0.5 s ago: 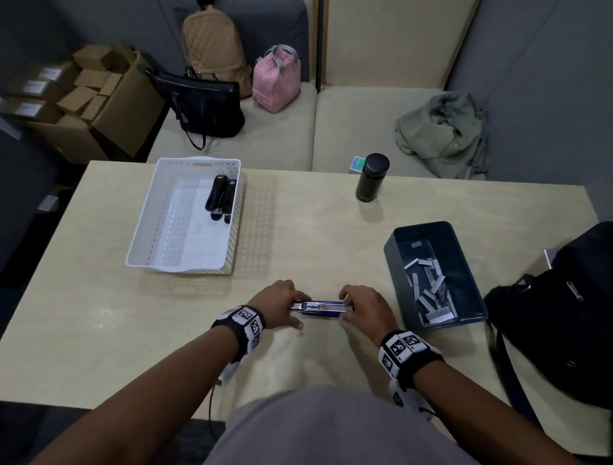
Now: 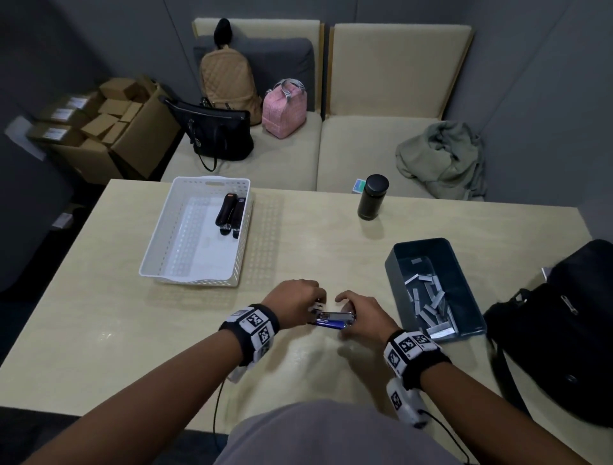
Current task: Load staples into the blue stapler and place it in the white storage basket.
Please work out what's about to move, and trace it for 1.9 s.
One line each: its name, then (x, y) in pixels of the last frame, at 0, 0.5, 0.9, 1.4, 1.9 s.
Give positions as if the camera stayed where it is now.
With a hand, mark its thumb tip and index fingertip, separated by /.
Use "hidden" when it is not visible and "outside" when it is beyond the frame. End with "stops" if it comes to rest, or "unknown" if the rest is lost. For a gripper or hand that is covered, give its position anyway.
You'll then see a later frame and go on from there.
blue stapler: (330, 319) (331, 332) (284, 265) (189, 221) (216, 204)
left hand: (316, 313)/(320, 302) (308, 322)/(311, 315) (278, 249)/(279, 248) (192, 204)/(192, 214) (214, 199)/(212, 208)
right hand: (340, 338)/(335, 304) (321, 347)/(328, 328) (274, 285)/(279, 262) (236, 263)/(242, 232) (279, 280)/(284, 267)

